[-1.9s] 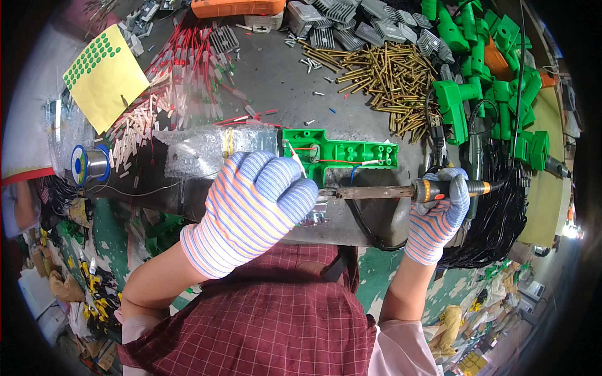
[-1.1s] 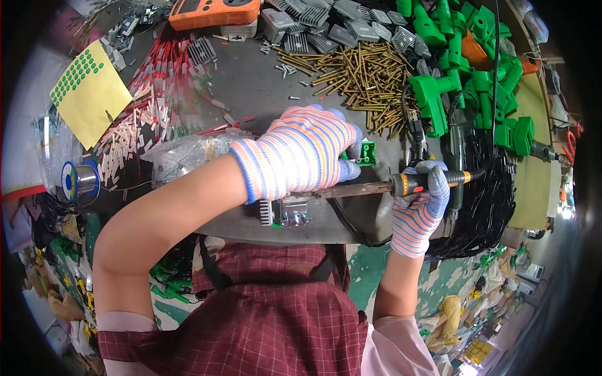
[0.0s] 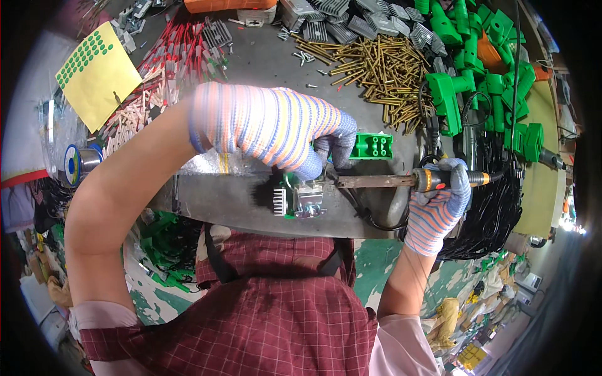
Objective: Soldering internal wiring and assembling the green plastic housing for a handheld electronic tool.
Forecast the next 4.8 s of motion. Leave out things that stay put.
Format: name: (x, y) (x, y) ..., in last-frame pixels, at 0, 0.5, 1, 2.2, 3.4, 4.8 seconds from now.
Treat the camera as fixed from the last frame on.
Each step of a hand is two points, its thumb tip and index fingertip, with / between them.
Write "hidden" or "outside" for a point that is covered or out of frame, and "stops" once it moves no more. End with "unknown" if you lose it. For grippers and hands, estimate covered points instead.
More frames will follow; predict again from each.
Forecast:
soldering iron: (416, 180) (414, 179) (411, 175) (472, 150) (328, 14) (328, 14)
black power cord: (367, 216) (366, 215) (366, 215) (416, 190) (424, 179) (424, 179)
left hand: (317, 170)/(332, 159) (317, 173)/(332, 157) (317, 176)/(329, 158) (318, 179)/(332, 154) (308, 178)/(320, 159) (309, 225)/(299, 203)
right hand: (460, 172)/(450, 165) (459, 170)/(449, 162) (450, 164)/(444, 160) (519, 152)/(505, 139) (317, 230)/(320, 215) (316, 159)/(326, 150)

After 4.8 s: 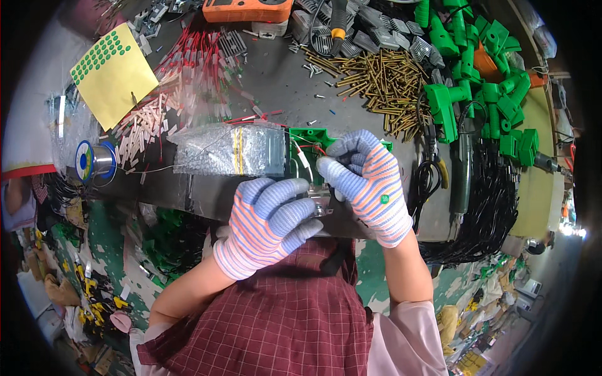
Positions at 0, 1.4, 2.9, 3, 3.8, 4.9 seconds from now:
black power cord: (423, 186) (423, 186) (424, 195) (425, 195) (424, 187) (436, 150)
left hand: (315, 225)/(308, 203) (310, 220)/(308, 213) (303, 220)/(315, 191) (303, 219)/(317, 190) (314, 216)/(312, 186) (290, 216)/(313, 185)
right hand: (323, 163)/(333, 156) (312, 168)/(315, 158) (335, 185)/(342, 179) (336, 186)/(343, 180) (357, 197)/(362, 189) (393, 181)/(392, 169)

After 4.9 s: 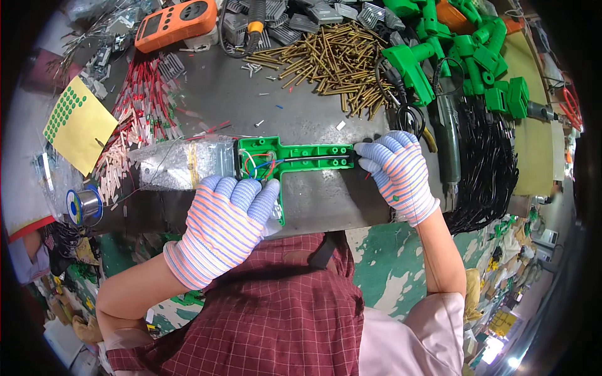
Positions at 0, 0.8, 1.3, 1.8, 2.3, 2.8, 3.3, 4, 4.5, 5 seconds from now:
green housing cover: (410, 68) (410, 68) (412, 70) (442, 42) (437, 182) (338, 194) (323, 185) (287, 184) (286, 175) (289, 169)
black power cord: (406, 120) (407, 134) stops
metal module with finned heat sink: (271, 211) (276, 210) (277, 206) (280, 204) (281, 206) (281, 210) (276, 208) (256, 208) (260, 213) (263, 209)
left hand: (261, 220)/(275, 185) (275, 226)/(269, 194) (277, 223)/(270, 188) (279, 222)/(275, 186) (276, 223)/(273, 187) (266, 220)/(272, 188) (261, 224)/(264, 195) (264, 226)/(254, 191) (254, 228)/(247, 194) (245, 226)/(248, 195)
right hand: (366, 162)/(362, 150) (346, 173)/(340, 154) (428, 67)/(416, 46) (461, 52)/(462, 30) (403, 142)/(391, 149) (323, 174)/(326, 147) (310, 161)/(317, 145) (287, 176)/(301, 143) (311, 178)/(304, 140) (313, 174)/(308, 139)

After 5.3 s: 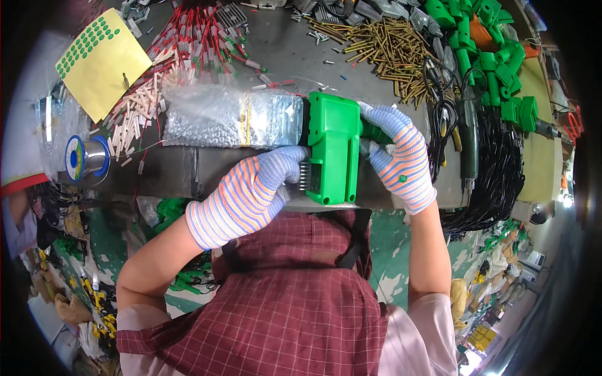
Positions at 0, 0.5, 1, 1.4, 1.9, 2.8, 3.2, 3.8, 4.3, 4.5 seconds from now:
green tool body with bubble-wrapped plate: (304, 120) (302, 121) (288, 120) (298, 120) (295, 122) (298, 150) (291, 151) stops
green housing cover: (335, 141) (336, 139) (334, 139) (328, 128) (335, 150) (317, 161) stops
metal module with finned heat sink: (307, 176) hidden hidden hidden hidden (302, 208) stops
left hand: (283, 191)/(301, 157) (299, 178)/(330, 171) (302, 182)/(316, 154) (294, 180)/(320, 155) (310, 199)/(316, 173) (313, 141)/(290, 123) (293, 62)/(291, 53) (309, 58)/(309, 48) (296, 202)/(300, 184) (297, 230)/(309, 211)
right hand: (359, 146)/(360, 108) (360, 147)/(362, 109) (239, 151)/(276, 37) (317, 127)/(309, 63) (292, 62)/(302, 14) (341, 170)/(362, 135) (333, 98)/(329, 90) (349, 63)/(345, 56) (365, 164)/(352, 151) (358, 228)/(349, 218)

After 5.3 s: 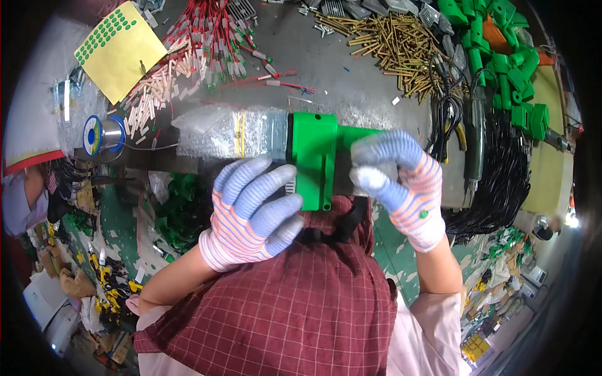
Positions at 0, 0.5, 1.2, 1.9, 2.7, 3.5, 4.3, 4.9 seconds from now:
green housing cover: (315, 150) (316, 150) (319, 154) (319, 154) (319, 154) (326, 156) (323, 146) (323, 146)
left hand: (295, 218)/(297, 197) (313, 219)/(299, 196) (303, 48)/(304, 32) (311, 30)/(307, 20) (381, 144)/(396, 131) (363, 129)/(367, 105) (345, 56)/(336, 47) (360, 75)/(372, 65)
right hand: (352, 170)/(354, 155) (318, 129)/(323, 116) (336, 42)/(336, 31) (349, 40)/(346, 25) (373, 162)/(388, 150) (379, 161)/(383, 146) (409, 100)/(406, 90) (379, 173)/(392, 158)

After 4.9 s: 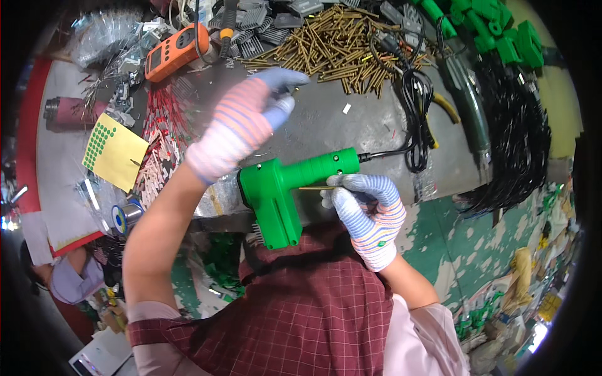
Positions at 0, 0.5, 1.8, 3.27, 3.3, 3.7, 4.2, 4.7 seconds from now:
green tool body with bubble-wrapped plate: (242, 187) (246, 191) (252, 189) (257, 190) (257, 191) (244, 191) (273, 185) (271, 186)
green housing cover: (271, 192) (276, 206) (292, 188) (290, 188) (289, 188) (277, 191) (297, 188) (294, 190)
electric screwdriver: (468, 103) (468, 103) (523, 122) (308, 186) (309, 191) (212, 241) (125, 185) (160, 197)
long brass screw: (317, 188) (296, 190) hidden hidden hidden hidden hidden hidden
left hand: (288, 106)/(299, 88) (291, 165)/(307, 152) (326, 194)/(323, 154) (329, 183)/(323, 154) (328, 182)/(323, 154) (315, 193)/(317, 157) (291, 245)/(293, 233) (294, 240)/(295, 228)
right hand: (336, 197)/(346, 176) (315, 192)/(320, 179) (519, 110)/(505, 91) (367, 229)/(378, 157) (363, 228)/(374, 159) (364, 303)/(327, 176) (204, 231)/(198, 115) (218, 180)/(215, 121)

